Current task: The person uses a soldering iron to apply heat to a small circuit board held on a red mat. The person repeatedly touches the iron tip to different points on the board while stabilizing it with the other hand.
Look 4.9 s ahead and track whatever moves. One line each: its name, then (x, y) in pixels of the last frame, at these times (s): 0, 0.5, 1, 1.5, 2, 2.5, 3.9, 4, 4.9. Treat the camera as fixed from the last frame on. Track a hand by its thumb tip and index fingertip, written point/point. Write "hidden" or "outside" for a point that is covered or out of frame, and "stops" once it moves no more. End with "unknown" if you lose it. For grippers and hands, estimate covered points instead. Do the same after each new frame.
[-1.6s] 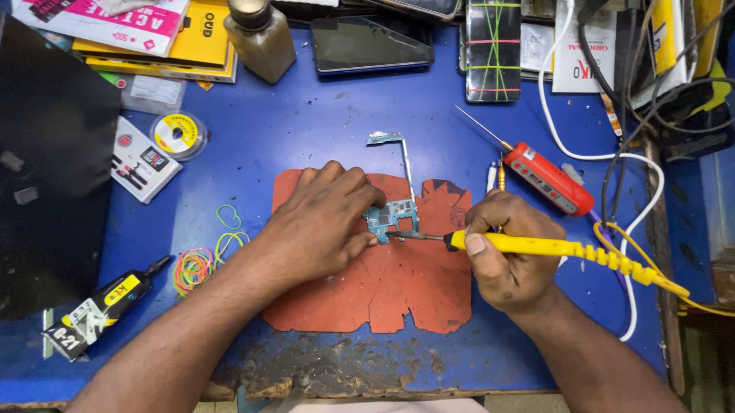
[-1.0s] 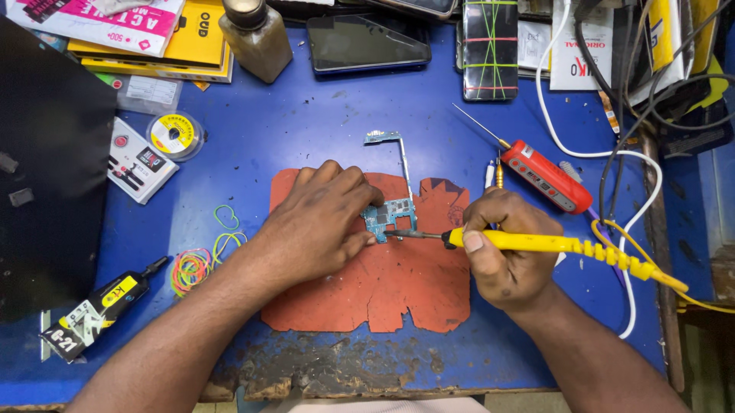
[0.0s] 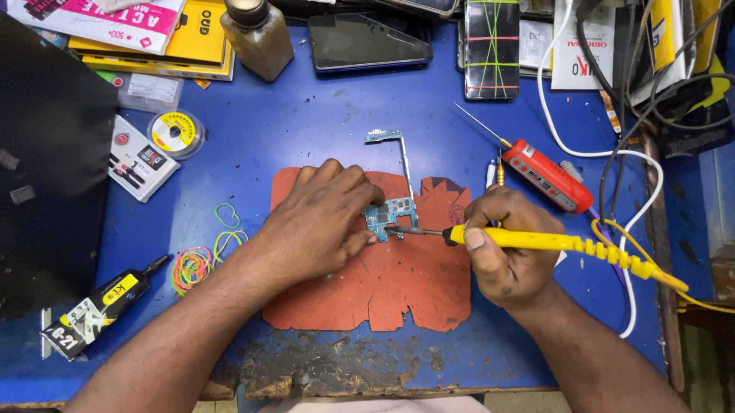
yellow soldering iron: (524, 240) (524, 240) (524, 238) (521, 241) (523, 240) (526, 237) (514, 226) (509, 218) (498, 199)
right hand: (472, 226)/(478, 226) (472, 224)/(478, 224) (472, 223)/(476, 224) (471, 225)/(478, 225) (473, 225)/(477, 226) (473, 224)/(478, 226) (472, 215)/(473, 219) (470, 212)/(469, 216) (458, 195)/(459, 199)

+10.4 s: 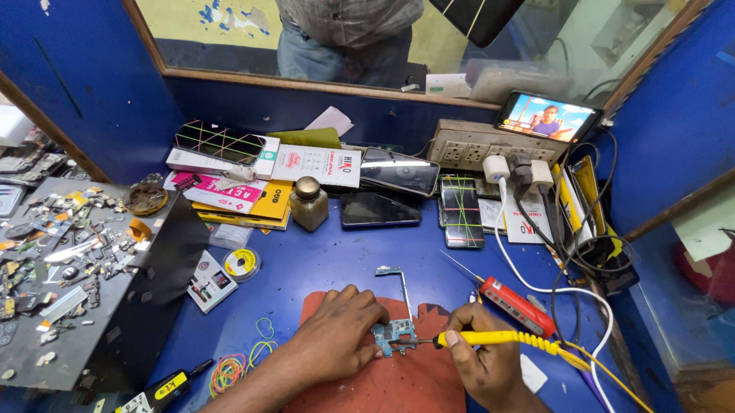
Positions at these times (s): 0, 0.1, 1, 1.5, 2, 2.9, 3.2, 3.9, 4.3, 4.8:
yellow soldering iron: (487, 337) (489, 335) (487, 337) (488, 340) (490, 339) (505, 346) stops
right hand: (452, 332)/(455, 334) (452, 330)/(455, 333) (453, 332)/(455, 335) (453, 334)/(456, 337) (454, 334)/(455, 337) (463, 336)/(469, 340) stops

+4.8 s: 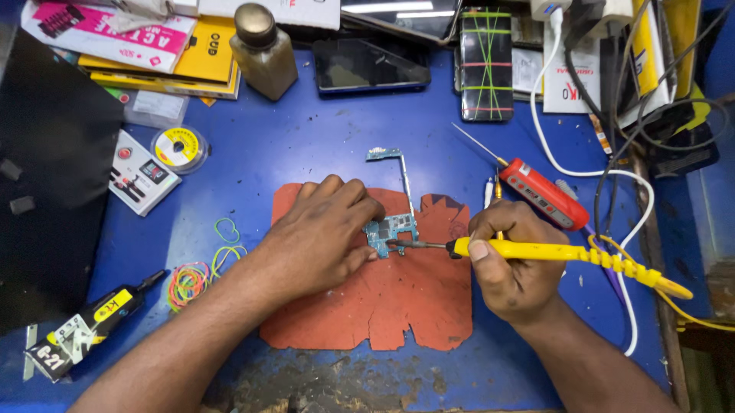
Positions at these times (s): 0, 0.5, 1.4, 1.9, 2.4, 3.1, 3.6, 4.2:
yellow soldering iron: (526, 250) (596, 243) outside outside (730, 139) (543, 253) (529, 249) (525, 248)
right hand: (475, 236)/(480, 237) (539, 218)/(534, 202) (669, 3)/outside outside (683, 122)/(696, 70) (493, 245)/(499, 242) (479, 241)/(481, 238) (476, 240)/(476, 239)

